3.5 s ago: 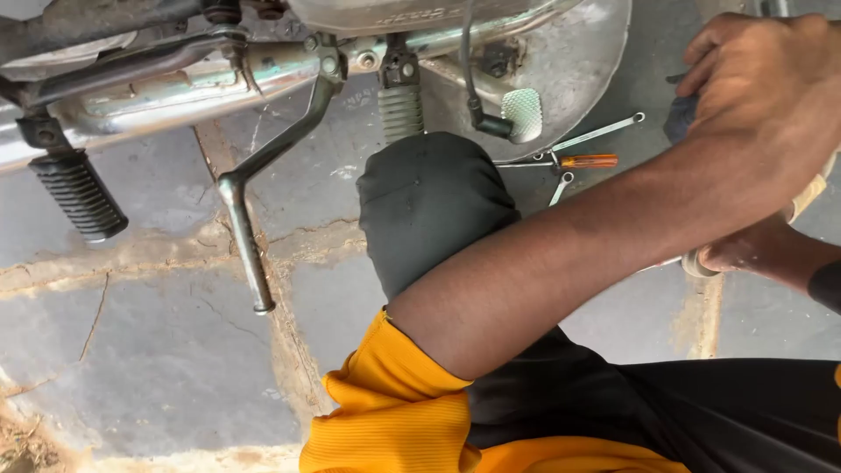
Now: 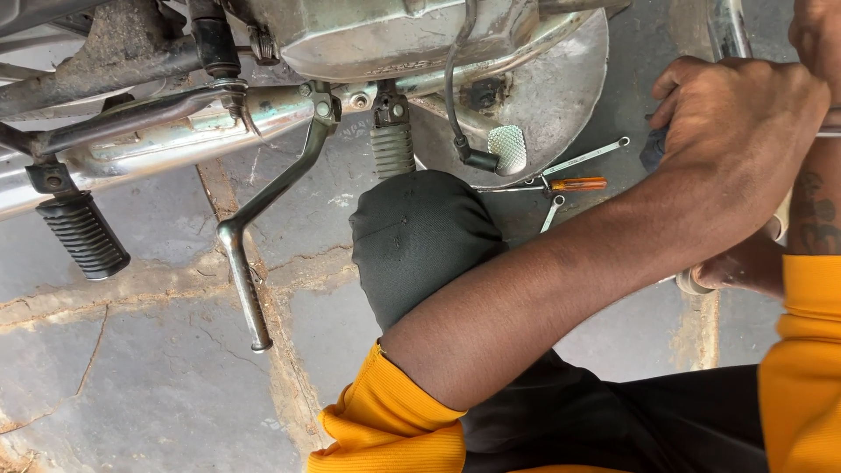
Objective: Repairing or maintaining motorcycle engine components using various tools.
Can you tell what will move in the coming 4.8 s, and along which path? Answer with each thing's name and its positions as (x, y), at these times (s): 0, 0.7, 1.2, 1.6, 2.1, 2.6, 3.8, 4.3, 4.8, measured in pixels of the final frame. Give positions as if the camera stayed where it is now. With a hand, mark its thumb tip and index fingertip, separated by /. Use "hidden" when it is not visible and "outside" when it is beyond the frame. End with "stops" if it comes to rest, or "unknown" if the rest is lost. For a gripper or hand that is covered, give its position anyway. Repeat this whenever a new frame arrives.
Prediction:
short silver ring spanner: hidden hidden hidden outside outside hidden hidden hidden (717, 155)
left hand: (750, 133)/(743, 114) (724, 133)/(726, 109) (706, 124)/(713, 109) (620, 185)/(619, 158) (639, 124)/(612, 112) (757, 45)/outside (779, 31)/outside (802, 2)/outside outside

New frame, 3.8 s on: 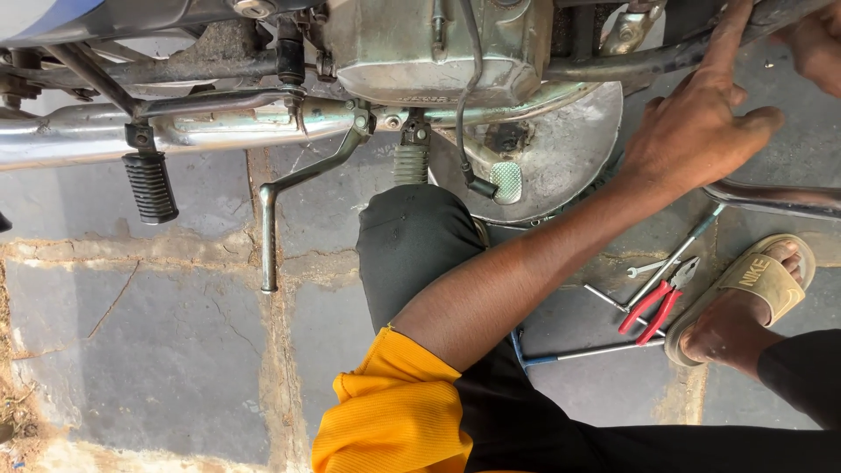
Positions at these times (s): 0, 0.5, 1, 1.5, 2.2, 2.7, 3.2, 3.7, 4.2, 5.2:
short silver ring spanner: hidden hidden (725, 222) (555, 290) (563, 265) (578, 261) (574, 270) (570, 259) (569, 254) (566, 248)
left hand: (774, 119)/outside (791, 99)/outside outside outside outside outside outside outside outside outside

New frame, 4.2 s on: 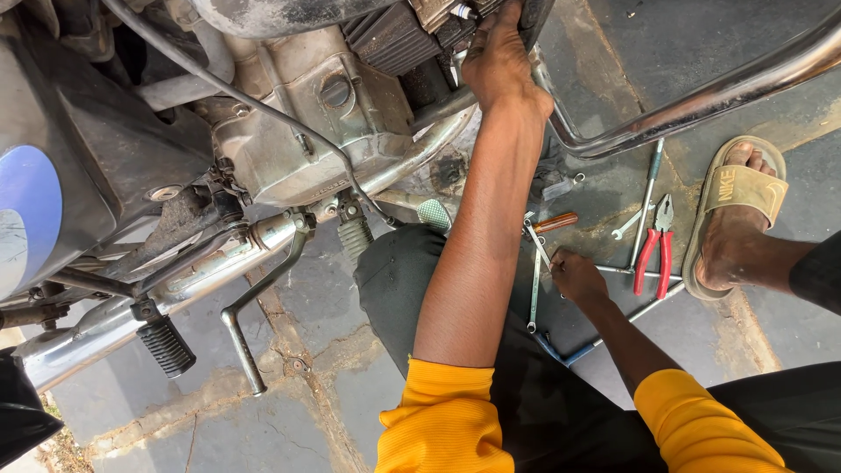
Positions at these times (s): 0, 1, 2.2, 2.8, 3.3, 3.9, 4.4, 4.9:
left hand: (515, 2)/(512, 10) (513, 1)/(514, 9) (526, 5)/(512, 10) (524, 10)/(516, 14) (521, 9)/(517, 20) (513, 7)/(508, 24) (513, 10)/(510, 28) (515, 8)/(513, 20)
right hand: (552, 267)/(554, 268) (547, 272)/(548, 272) (546, 278)/(546, 279) stops

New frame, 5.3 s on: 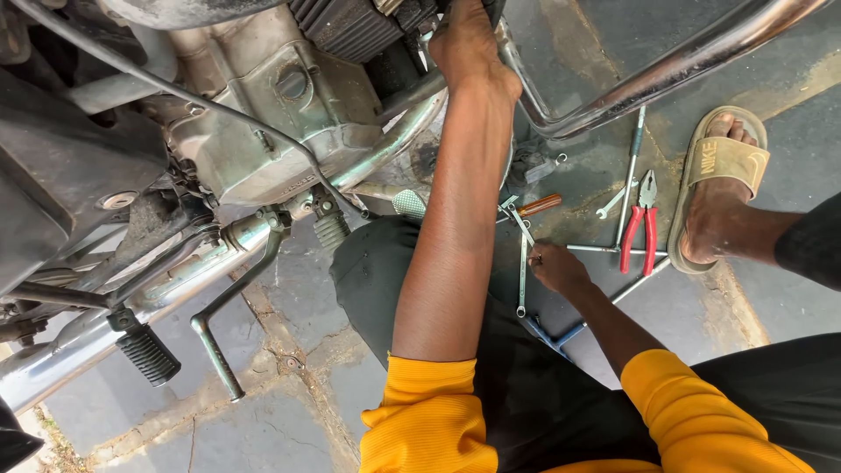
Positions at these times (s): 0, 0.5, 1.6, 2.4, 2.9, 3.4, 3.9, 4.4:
left hand: outside outside outside/(469, 9) outside/(469, 10) outside/(470, 7) outside/(473, 6) outside/(480, 1) outside/(481, 5)

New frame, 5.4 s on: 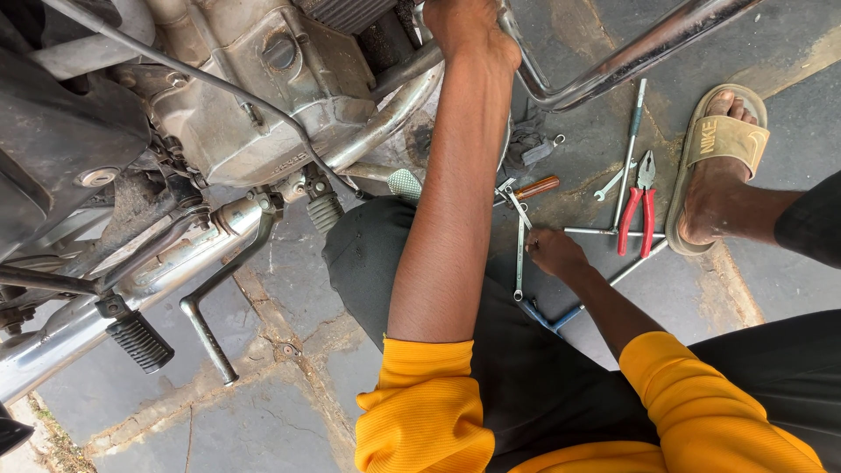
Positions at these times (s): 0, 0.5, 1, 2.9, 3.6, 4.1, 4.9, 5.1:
right hand: (528, 250)/(530, 249) (527, 250)/(530, 249) (526, 247)/(530, 248) outside outside (626, 99)/(601, 110) (559, 202)/(556, 199) (579, 189)/(573, 188)

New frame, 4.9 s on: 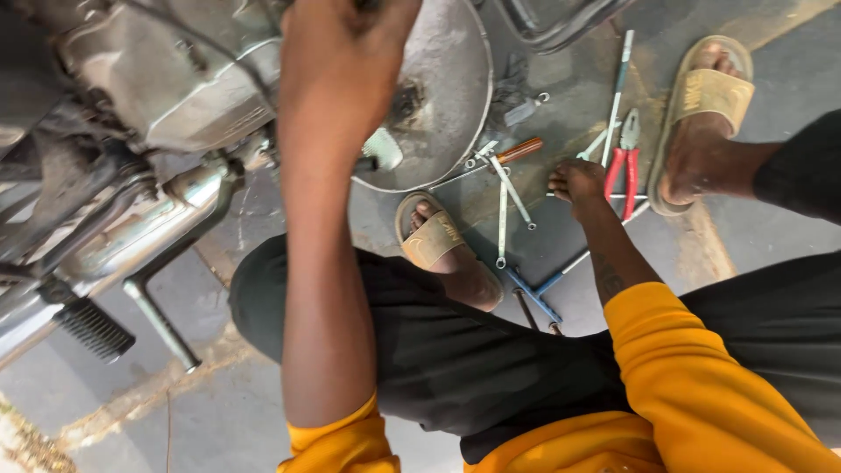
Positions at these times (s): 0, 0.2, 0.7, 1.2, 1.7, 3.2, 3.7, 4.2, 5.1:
dark grey rag: (510, 89) (510, 89) (510, 89) (510, 89) (510, 89) (501, 46) hidden hidden hidden
round metal pan: (410, 97) (410, 97) (410, 97) (410, 97) (410, 97) (426, 92) (449, 112) (459, 127) (465, 111)
left hand: outside outside outside/(453, 34) outside/(447, 28) outside (455, 147)/(452, 180) (446, 195)/(440, 192) (446, 188)/(436, 188) (413, 192)/(421, 184)
right hand: (562, 168)/(560, 165) (585, 154)/(579, 153) (547, 247)/(562, 248) (526, 268)/(542, 268) (540, 214)/(541, 225) (516, 68)/(537, 54) unknown

